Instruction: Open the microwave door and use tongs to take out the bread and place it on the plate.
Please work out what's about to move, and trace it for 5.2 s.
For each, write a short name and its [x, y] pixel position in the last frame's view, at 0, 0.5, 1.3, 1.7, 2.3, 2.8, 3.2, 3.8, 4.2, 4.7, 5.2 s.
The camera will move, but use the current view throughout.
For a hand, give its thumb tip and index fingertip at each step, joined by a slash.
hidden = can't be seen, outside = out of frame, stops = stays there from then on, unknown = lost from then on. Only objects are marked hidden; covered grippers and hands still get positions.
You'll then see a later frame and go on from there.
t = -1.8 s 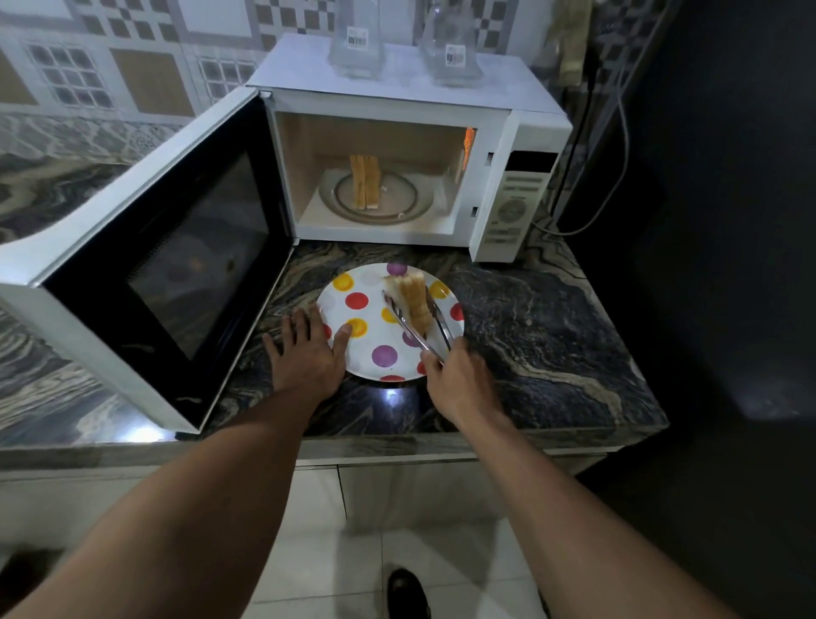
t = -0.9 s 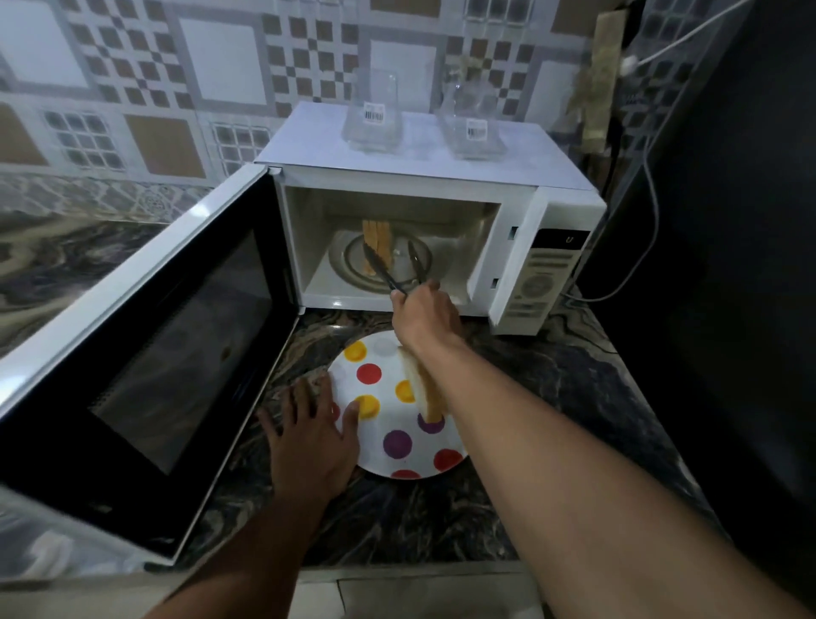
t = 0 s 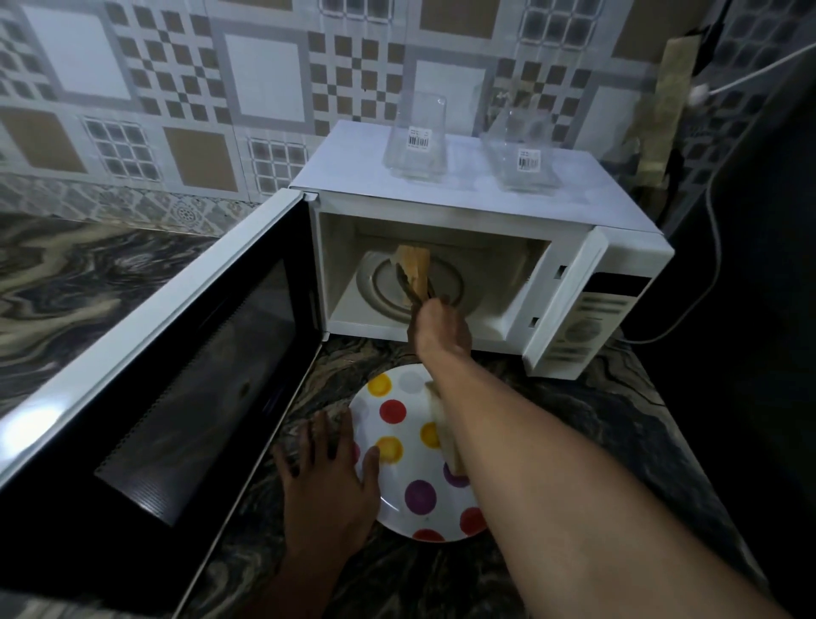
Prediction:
metal tongs: [417, 291] [428, 338] [439, 482] [443, 479] [459, 417] [465, 397] [483, 377] [473, 357] [477, 364] [470, 368] [458, 391]
triangular bread sandwich: [414, 269] [424, 304] [430, 441] [428, 451] stops
left hand: [373, 450]/[341, 420] [374, 449]/[341, 410] [386, 476]/[344, 434] [387, 475]/[345, 433] [382, 451]/[360, 437] [459, 363]/[464, 387] [493, 351]/[487, 362] [478, 323]/[475, 328] [483, 327]/[475, 338] [473, 331]/[469, 343] [458, 369]/[464, 369]
right hand: [437, 310]/[435, 314] [438, 349]/[457, 355] [448, 515]/[474, 500] [446, 523]/[477, 504] [474, 454]/[480, 453] [475, 428]/[455, 436] [476, 469]/[473, 444] [490, 448]/[508, 438] [481, 443]/[494, 425] [487, 414]/[480, 377] [458, 444]/[473, 375]

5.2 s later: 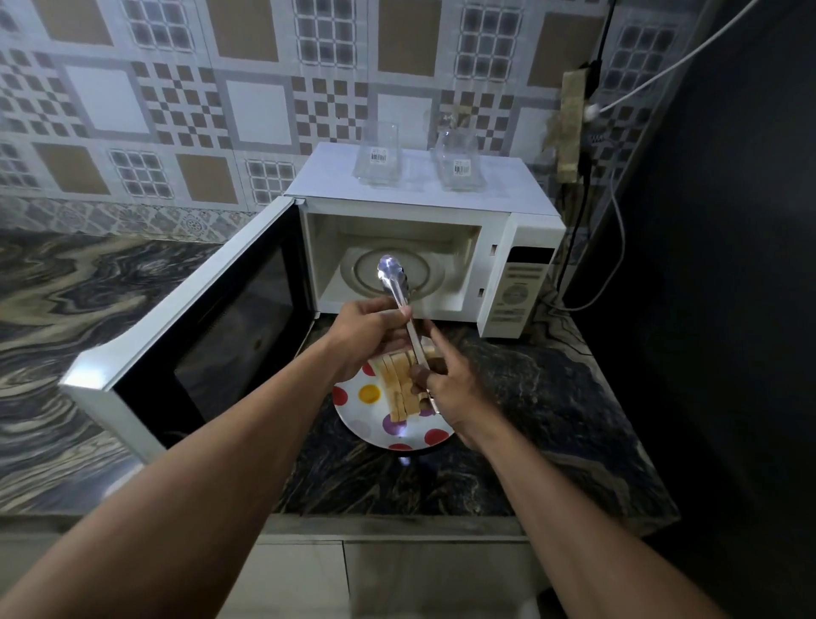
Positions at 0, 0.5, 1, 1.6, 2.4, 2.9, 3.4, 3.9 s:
white polka-dot plate: [398, 392] [398, 392] [398, 392] [398, 392] [404, 395] [408, 403] [403, 422] [396, 532]
metal tongs: [411, 329] [368, 369] [364, 400] [370, 399] [364, 393] [359, 397] [341, 414] [303, 530]
triangular bread sandwich: [418, 373] [418, 373] [418, 373] [418, 373] [430, 382] [439, 391] [445, 417] [464, 563]
triangular bread sandwich: [396, 384] [396, 384] [396, 384] [396, 384] [398, 385] [399, 391] [389, 413] [375, 546]
left hand: [409, 313]/[414, 314] [381, 346]/[370, 346] [379, 373]/[358, 381] [360, 363]/[346, 369] [353, 388]/[343, 369] [350, 395]/[355, 353] [329, 417]/[340, 360] [287, 536]/[297, 437]
right hand: [412, 365]/[421, 319] [449, 366]/[456, 342] [450, 389]/[454, 362] [451, 400]/[460, 385] [447, 413]/[460, 378] [456, 423]/[477, 360] [468, 449]/[471, 374] [490, 559]/[483, 440]

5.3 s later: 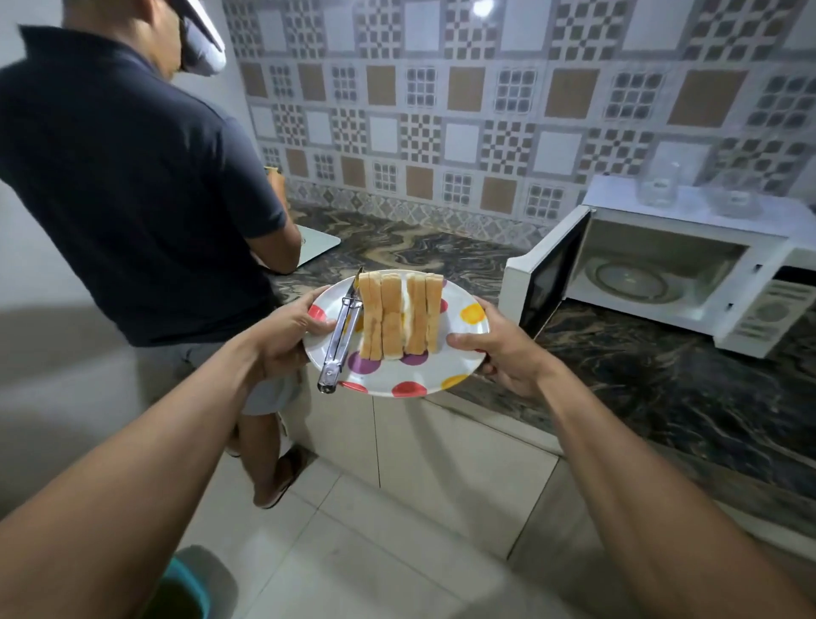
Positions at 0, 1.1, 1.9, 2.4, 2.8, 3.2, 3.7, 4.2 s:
white polka-dot plate: [396, 333] [396, 270] [432, 294] [436, 300] [438, 301] [436, 301] [452, 295] [452, 295]
metal tongs: [342, 332] [362, 265] [407, 286] [412, 293] stops
triangular bread sandwich: [423, 313] [415, 263] [449, 293] stops
triangular bread sandwich: [381, 315] [387, 260] [427, 287] [431, 293] stops
white microwave door with dark window: [548, 274] [548, 274] [548, 274] [548, 274] [548, 274] [548, 274] [548, 274] [524, 283]
left hand: [340, 330]/[348, 292] [357, 267]/[370, 240] [401, 288]/[409, 271] [411, 290]/[413, 280] [413, 288]/[415, 278] [409, 287]/[410, 280] [413, 253]/[416, 242] [497, 206]/[508, 201]
right hand: [444, 342]/[453, 302] [423, 282]/[436, 255] [453, 304]/[471, 287] [458, 309]/[469, 295] [453, 304]/[482, 295] [454, 308]/[473, 306] [472, 293]/[482, 291] [497, 228]/[519, 204]

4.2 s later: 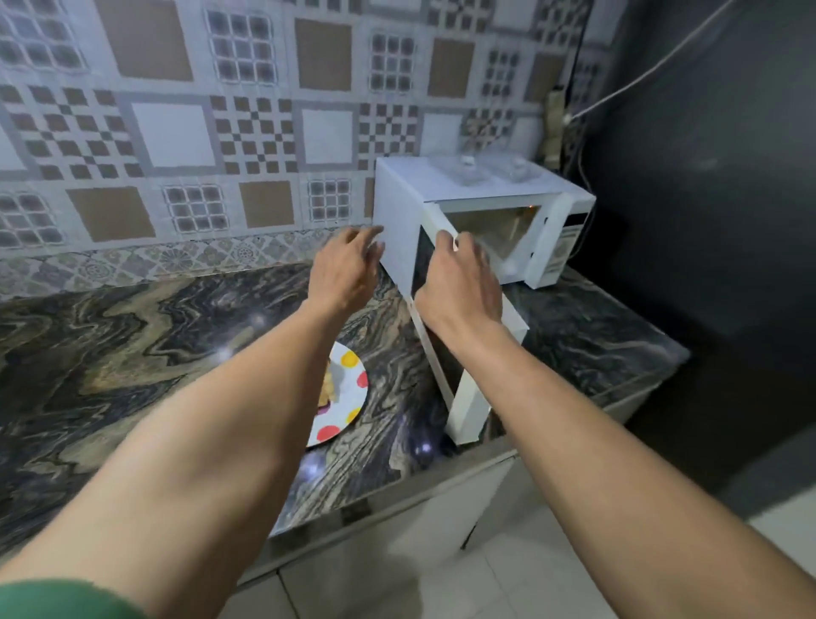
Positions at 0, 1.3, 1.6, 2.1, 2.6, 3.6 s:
white microwave door with dark window: [453, 325] [494, 289] [498, 275] [488, 258] [487, 249] [484, 252]
left hand: [380, 241]/[377, 228] [534, 239]/[510, 225] [546, 234]/[517, 212] [546, 219]/[517, 196] [538, 207]/[505, 186] [519, 210]/[496, 205]
right hand: [434, 280]/[445, 239] [579, 279]/[585, 237] [583, 262]/[577, 221] [571, 228]/[562, 196] [549, 204]/[549, 181] [541, 199]/[535, 181]

